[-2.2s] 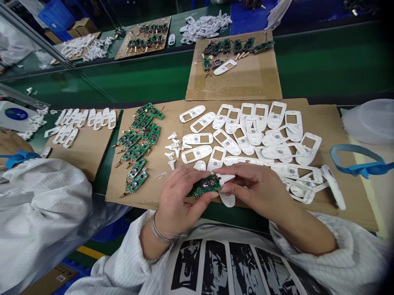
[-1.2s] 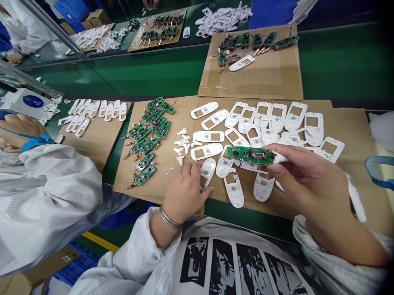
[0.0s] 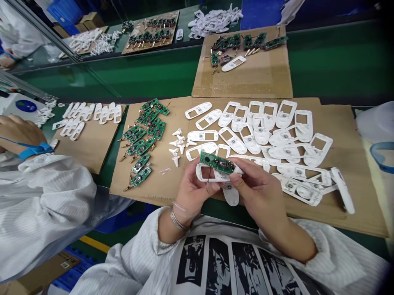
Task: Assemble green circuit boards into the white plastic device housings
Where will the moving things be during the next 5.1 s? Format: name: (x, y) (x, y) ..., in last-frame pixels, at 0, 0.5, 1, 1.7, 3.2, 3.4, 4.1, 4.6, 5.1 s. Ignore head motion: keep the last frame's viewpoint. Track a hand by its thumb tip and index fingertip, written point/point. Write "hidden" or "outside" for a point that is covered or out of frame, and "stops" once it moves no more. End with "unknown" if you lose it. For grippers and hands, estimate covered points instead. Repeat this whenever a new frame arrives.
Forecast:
green circuit board with display: (217, 162) (222, 188) (210, 191) (216, 182) (214, 162) (220, 164) (215, 166) (210, 168) (212, 157)
white plastic housing: (212, 174) (202, 179) (198, 201) hidden (219, 166) (224, 168) (224, 186) (209, 166) (215, 164)
white plastic probe tip: (238, 170) (244, 180) (239, 179) (234, 179) (203, 146) (209, 148) (220, 184) (200, 152) (203, 144)
left hand: (219, 184)/(207, 158) (202, 164)/(210, 170) (214, 179)/(223, 181) (220, 189)/(229, 175) (203, 144)/(200, 153) (211, 151)/(205, 160) (226, 190)/(224, 181) (207, 161)/(203, 157) (213, 159)/(202, 153)
right hand: (229, 174)/(225, 162) (238, 184)/(224, 174) (229, 187)/(216, 177) (228, 182)/(227, 173) (216, 176)/(217, 169) (217, 174)/(220, 168) (232, 189)/(237, 171) (232, 168)/(233, 161) (213, 172)/(219, 167)

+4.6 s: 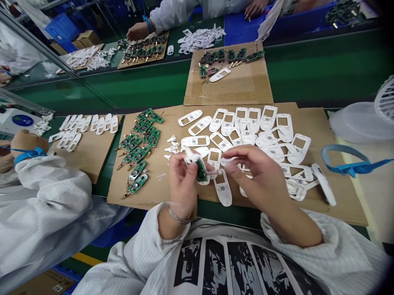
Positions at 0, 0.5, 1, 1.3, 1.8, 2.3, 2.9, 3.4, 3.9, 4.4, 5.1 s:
green circuit board with display: (201, 170) (203, 160) (195, 155) (203, 158) (206, 158) (206, 157) (208, 156) (206, 158) (205, 160) stops
white plastic housing: (199, 168) (205, 167) (197, 162) (204, 163) (206, 162) (205, 161) (209, 160) (206, 163) (206, 169) stops
white plastic probe tip: (190, 156) (194, 149) (190, 139) (196, 140) (199, 139) hidden hidden (205, 137) (198, 145) (197, 145) (200, 147)
left hand: (197, 164)/(193, 160) (203, 162)/(193, 157) (200, 148)/(190, 145) (205, 152)/(195, 149) (197, 152)/(197, 150) (209, 159)/(206, 152) (211, 156)/(210, 153) (209, 151)/(206, 144) (207, 155)/(214, 155) (205, 159)/(212, 156) (207, 160)/(212, 156)
right hand: (220, 169)/(221, 163) (204, 174)/(210, 170) (216, 168)/(218, 168) (205, 175)/(213, 180) (206, 177)/(218, 183) (223, 174)/(216, 170) (199, 192)/(204, 188) (232, 165)/(233, 169) (209, 162)/(212, 166) (209, 169)/(214, 174) (211, 165)/(214, 170)

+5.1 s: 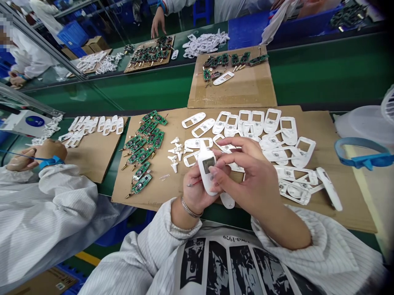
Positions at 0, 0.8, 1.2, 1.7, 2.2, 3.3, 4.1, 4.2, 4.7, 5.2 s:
green circuit board with display: (209, 165) (215, 170) (218, 173) (214, 170) (209, 177) hidden (123, 90) stops
white plastic housing: hidden hidden hidden hidden hidden (173, 80) (122, 92) stops
white plastic probe tip: hidden hidden hidden hidden hidden (175, 76) (128, 84) stops
green circuit board with display: (158, 138) (158, 138) (158, 138) (158, 138) (158, 138) hidden (158, 139) (158, 139) (158, 135) (219, 173)
left hand: (210, 161)/(215, 158) (217, 170)/(223, 161) (219, 171)/(227, 165) (216, 172)/(224, 169) (203, 166)/(217, 165) (171, 83)/(165, 81) (159, 135)/(162, 134) (157, 135)/(158, 138) (156, 140)/(157, 140) (211, 173)/(218, 167)
right hand: (214, 167)/(217, 171) (215, 164)/(225, 151) (211, 169)/(219, 147) (218, 175)/(217, 152) (228, 162)/(233, 146) (246, 159)/(246, 155) (236, 165)/(235, 164) (235, 167)/(234, 166) (233, 174)/(233, 168) (223, 166)/(219, 160)

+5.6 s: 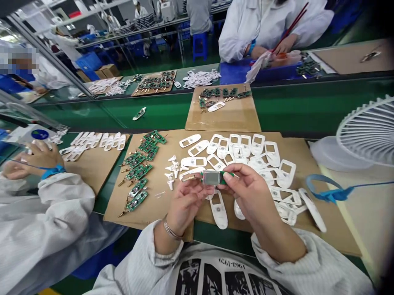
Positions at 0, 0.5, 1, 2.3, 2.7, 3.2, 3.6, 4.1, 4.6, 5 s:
green circuit board with display: (214, 178) (211, 187) (215, 206) (216, 213) (217, 205) (219, 204) (221, 202) (221, 198) (222, 199) (223, 192)
clear protective screen film: (211, 178) (208, 186) (215, 201) (218, 206) (217, 199) (219, 197) (221, 194) (222, 192) (223, 193) (224, 189)
left hand: (205, 192)/(201, 175) (205, 192)/(208, 177) (207, 201)/(223, 192) (215, 201)/(225, 192) (217, 199)/(218, 187) (218, 196)/(219, 186) (220, 197)/(219, 185) (225, 201)/(220, 186) (224, 199)/(221, 185) (229, 205)/(221, 184)
right hand: (221, 175)/(224, 173) (225, 183)/(224, 182) (223, 192)/(222, 193) (226, 197)/(229, 202) (225, 195)/(227, 195) (225, 194)/(224, 195) (227, 196)/(228, 189) (226, 192)/(227, 195) (227, 195)/(227, 192) (227, 191)/(229, 193)

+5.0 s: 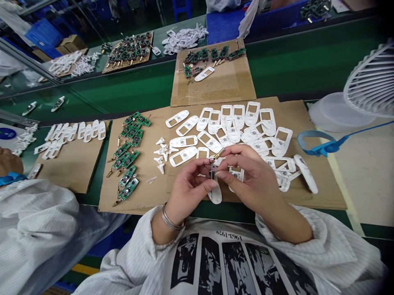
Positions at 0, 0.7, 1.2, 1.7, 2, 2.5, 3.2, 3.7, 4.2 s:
green circuit board with display: (214, 170) (215, 184) (217, 189) (221, 189) (217, 186) (214, 167) (211, 148) hidden hidden
clear protective screen film: (215, 168) (215, 178) (217, 182) (222, 184) (219, 184) (190, 198) (187, 186) (193, 177) (191, 173)
left hand: (220, 184)/(212, 162) (220, 191)/(218, 169) (211, 179)/(217, 168) (213, 174)/(218, 168) (204, 170)/(210, 166) (211, 148)/(208, 138) (206, 156)/(212, 147) (211, 151)/(210, 147) (211, 151)/(209, 146)
right hand: (218, 169)/(220, 171) (223, 179)/(222, 169) (222, 177)/(222, 179) (231, 189)/(231, 203) (233, 191)/(231, 210) (197, 188)/(196, 191) (198, 181)/(195, 183) (203, 171)/(200, 174) (201, 173)/(198, 174)

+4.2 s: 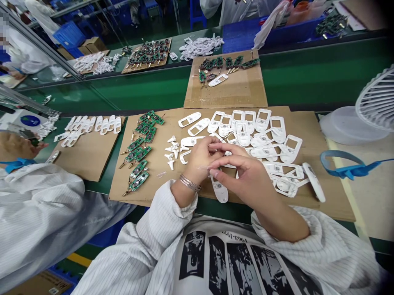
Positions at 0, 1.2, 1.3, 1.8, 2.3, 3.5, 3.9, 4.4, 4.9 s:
green circuit board with display: hidden (162, 164) (164, 166) (184, 159) (205, 169) (217, 169) (216, 169) (216, 175) (215, 177)
white plastic probe tip: hidden (181, 148) (179, 148) (205, 147) (225, 158) (228, 164) (229, 167) (227, 171) (230, 173)
left hand: (221, 151)/(220, 146) (154, 155)/(163, 150) (157, 155)/(167, 150) (186, 165)/(187, 151) (210, 175)/(213, 159) (214, 176)/(221, 164) (215, 178)/(222, 168) (220, 180)/(223, 172) (223, 183)/(217, 170)
right hand: (213, 169)/(210, 169) (187, 149)/(185, 150) (184, 148)/(183, 149) (207, 150)/(200, 142) (227, 160)/(224, 157) (229, 165)/(226, 164) (230, 165)/(226, 164) (225, 170)/(220, 168) (222, 179)/(217, 169)

